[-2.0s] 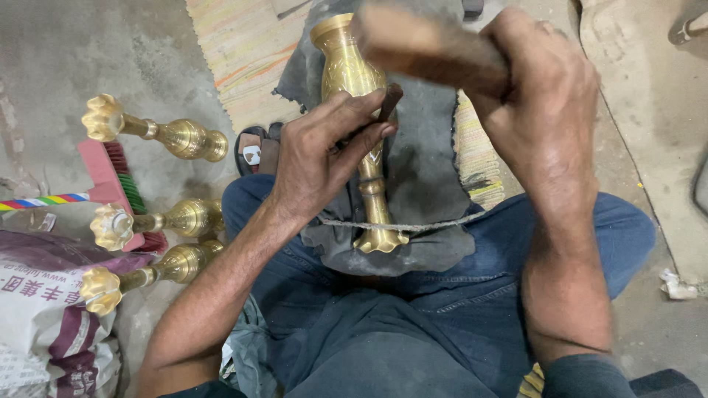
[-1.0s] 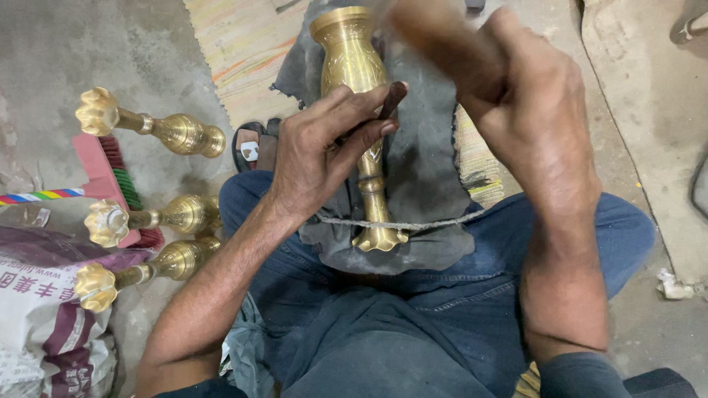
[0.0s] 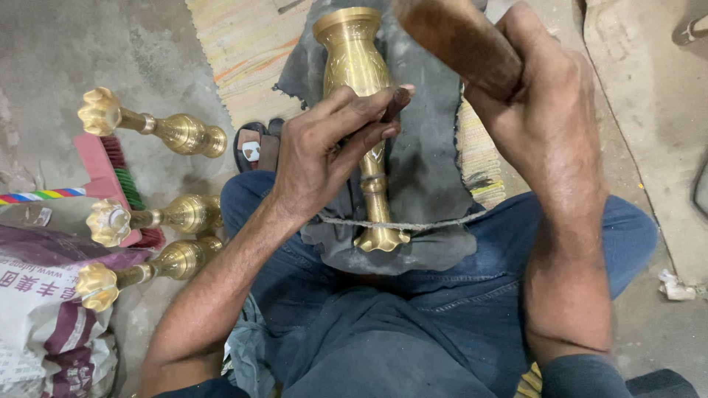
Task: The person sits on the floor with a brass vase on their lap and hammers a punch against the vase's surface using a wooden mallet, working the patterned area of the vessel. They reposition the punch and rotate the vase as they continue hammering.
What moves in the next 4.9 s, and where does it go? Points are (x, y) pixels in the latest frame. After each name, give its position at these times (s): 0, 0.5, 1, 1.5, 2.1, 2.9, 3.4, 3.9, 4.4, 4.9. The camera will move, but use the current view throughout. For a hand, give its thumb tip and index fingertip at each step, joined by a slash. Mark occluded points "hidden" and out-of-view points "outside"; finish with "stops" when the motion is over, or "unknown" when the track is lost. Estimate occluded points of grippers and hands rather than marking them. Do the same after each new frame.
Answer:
wooden mallet: (470, 49) (455, 57) (460, 58) (513, 39) (455, 72) (526, 36) (445, 66) (435, 78) (450, 69) (445, 72)
metal punch: (394, 106) (389, 100) (389, 101) (388, 100) (385, 107) (387, 103) (385, 108) (380, 121) (380, 118) (380, 114)
left hand: (385, 136)/(390, 97) (388, 130)/(384, 92) (386, 129)/(384, 87) (385, 130)/(381, 88) (385, 130)/(383, 100) (383, 128)/(386, 83) (382, 132)/(380, 93) (379, 149)/(371, 118) (381, 145)/(369, 109) (378, 144)/(368, 108)
right hand: (472, 76)/(504, 61) (499, 84)/(504, 58) (478, 69)/(508, 55) (477, 78)/(507, 56) (499, 78)/(510, 58) (484, 71)/(504, 36) (486, 91)/(498, 65) (475, 89)/(475, 60) (476, 82)/(488, 49) (476, 87)/(495, 67)

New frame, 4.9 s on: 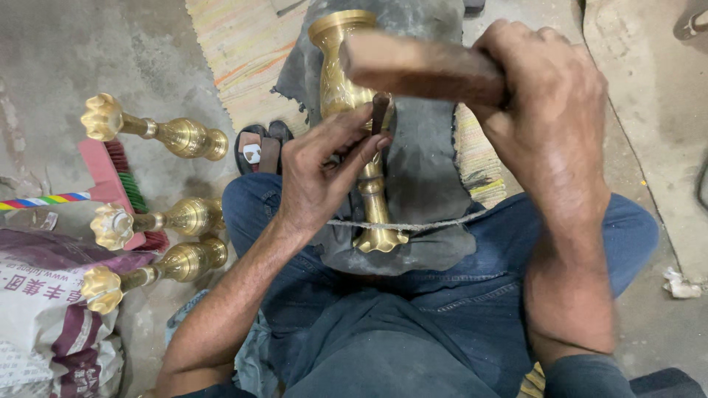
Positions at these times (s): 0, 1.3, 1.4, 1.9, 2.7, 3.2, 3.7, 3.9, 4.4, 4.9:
wooden mallet: (442, 72) (456, 52) (432, 84) (441, 67) (437, 66) (457, 58) (429, 80) (416, 22) (419, 61) (424, 65)
metal punch: (378, 115) (385, 113) (384, 120) (387, 113) (387, 114) (387, 116) (381, 122) (352, 111) (371, 114) (374, 116)
left hand: (377, 144)/(367, 109) (384, 143)/(378, 105) (385, 143)/(382, 116) (384, 142)/(382, 101) (381, 141)/(381, 103) (382, 142)/(386, 101) (381, 144)/(381, 115) (361, 134)/(357, 98) (371, 137)/(371, 108) (374, 136)/(369, 112)
right hand: (474, 87)/(492, 67) (458, 69)/(481, 57) (467, 95)/(478, 71) (472, 78)/(490, 64) (470, 77)/(491, 58) (459, 84)/(482, 63) (478, 88)/(484, 59) (490, 55)/(490, 16) (459, 72)/(458, 38) (474, 68)/(464, 33)

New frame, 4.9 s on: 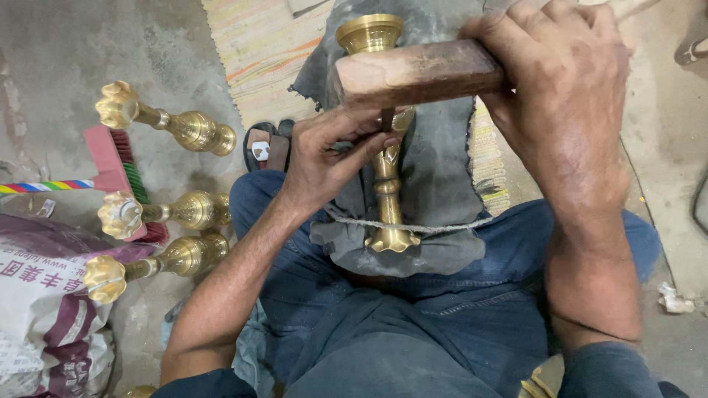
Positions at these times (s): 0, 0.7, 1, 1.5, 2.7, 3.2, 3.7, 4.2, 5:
wooden mallet: (442, 72) (439, 62) (485, 44) (428, 75) (432, 72) (493, 49) (444, 52) (435, 91) (425, 101)
left hand: (387, 139)/(383, 115) (384, 142)/(388, 106) (386, 143)/(391, 107) (389, 141)/(385, 110) (387, 141)/(387, 107) (388, 140)/(391, 102) (386, 141)/(391, 104) (385, 140)/(391, 117) (369, 146)/(379, 131)
right hand: (491, 78)/(484, 43) (488, 81)/(490, 52) (466, 80)/(489, 42) (482, 94)/(491, 62) (490, 89)/(491, 54) (451, 73)/(489, 58) (494, 91)/(497, 59) (485, 68)/(486, 51) (493, 114)/(495, 85)

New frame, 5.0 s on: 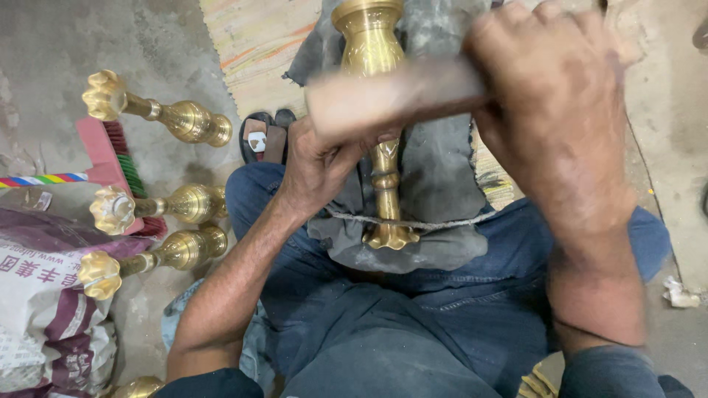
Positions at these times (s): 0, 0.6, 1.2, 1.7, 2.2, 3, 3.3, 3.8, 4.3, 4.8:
wooden mallet: (426, 91) (419, 92) (369, 35) (396, 28) (441, 59) (430, 59) (441, 76) (433, 72) (425, 61) (419, 55)
metal punch: hidden hidden (313, 114) (372, 117) (369, 122) (366, 118) (370, 125) (372, 120) (372, 115) (373, 109)
engraved brass vase: (383, 135) (383, 135) (383, 111) (378, 106) (381, 113) stops
left hand: (368, 137)/(378, 121) (367, 141)/(375, 127) (329, 124)/(312, 89) (390, 134)/(379, 105) (384, 132)/(371, 109) (383, 131)/(362, 107) (380, 132)/(366, 115) (385, 129)/(369, 110) (385, 131)/(366, 109) (387, 130)/(367, 102)
right hand: (498, 103)/(501, 73) (491, 105)/(491, 71) (384, 115)/outside (396, 108)/outside (504, 56)/outside (500, 72)/(505, 41) (511, 66)/(510, 44) (514, 66)/(510, 52) (490, 74)/(491, 45) (497, 79)/(499, 48)

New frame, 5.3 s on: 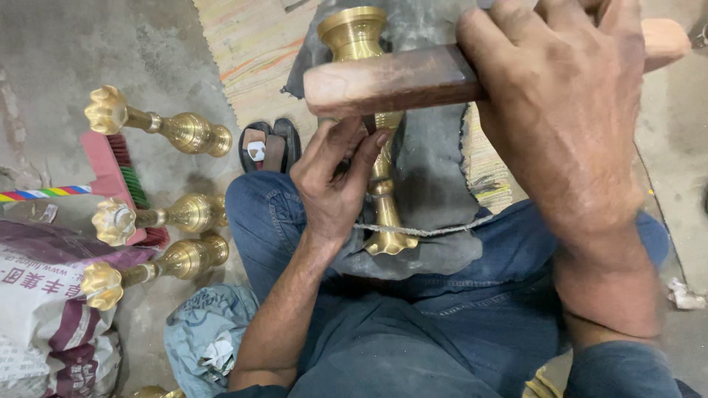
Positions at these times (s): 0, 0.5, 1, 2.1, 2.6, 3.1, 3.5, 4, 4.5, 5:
wooden mallet: (426, 77) (422, 71) (435, 37) (422, 44) (451, 37) (418, 81) (456, 41) (402, 81) (404, 75) (417, 81)
left hand: (383, 136)/(365, 105) (383, 136)/(363, 110) (384, 140)/(368, 104) (384, 141)/(365, 105) (381, 140)/(367, 105) (383, 140)/(367, 112) (379, 142)/(366, 109) (381, 141)/(364, 113) (377, 145)/(363, 108) (375, 144)/(364, 120)
right hand: (488, 72)/(484, 41) (490, 80)/(487, 56) (470, 71)/(475, 40) (471, 72)/(475, 48) (472, 69)/(472, 49) (471, 80)/(473, 56) (435, 81)/(459, 37) (450, 87)/(463, 56) (442, 86)/(456, 50) (460, 65)/(459, 48)

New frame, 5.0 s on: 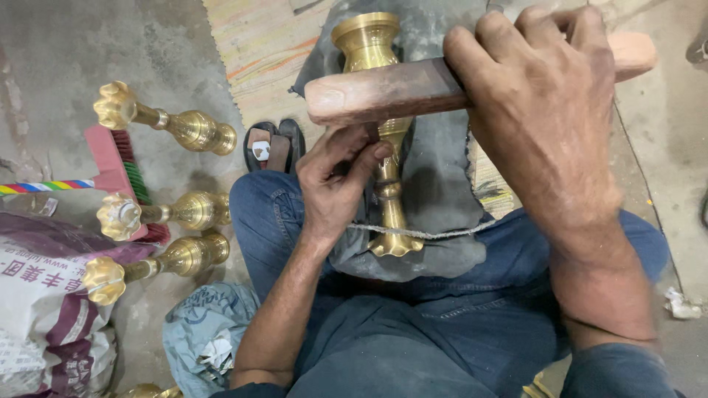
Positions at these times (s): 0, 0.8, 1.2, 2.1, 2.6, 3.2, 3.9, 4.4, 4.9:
wooden mallet: (426, 86) (381, 47) (421, 28) (445, 68) (446, 75) (449, 37) (445, 41) (438, 46) (444, 74)
metal punch: (373, 132) (379, 123) (380, 112) (376, 117) (377, 120) (379, 108) (380, 108) (379, 105) (378, 116)
left hand: (381, 147)/(371, 123) (394, 138)/(380, 111) (389, 133)/(377, 99) (383, 133)/(366, 109) (385, 131)/(372, 111) (389, 133)/(375, 97) (389, 136)/(377, 100) (386, 130)/(375, 97) (388, 131)/(376, 104)
right hand: (468, 72)/(469, 55) (388, 119)/(390, 14) (463, 64)/(465, 16) (509, 76)/(511, 51) (507, 80)/(506, 59) (511, 82)/(508, 61) (503, 83)/(505, 62) (508, 86)/(512, 45) (501, 75)/(500, 49)

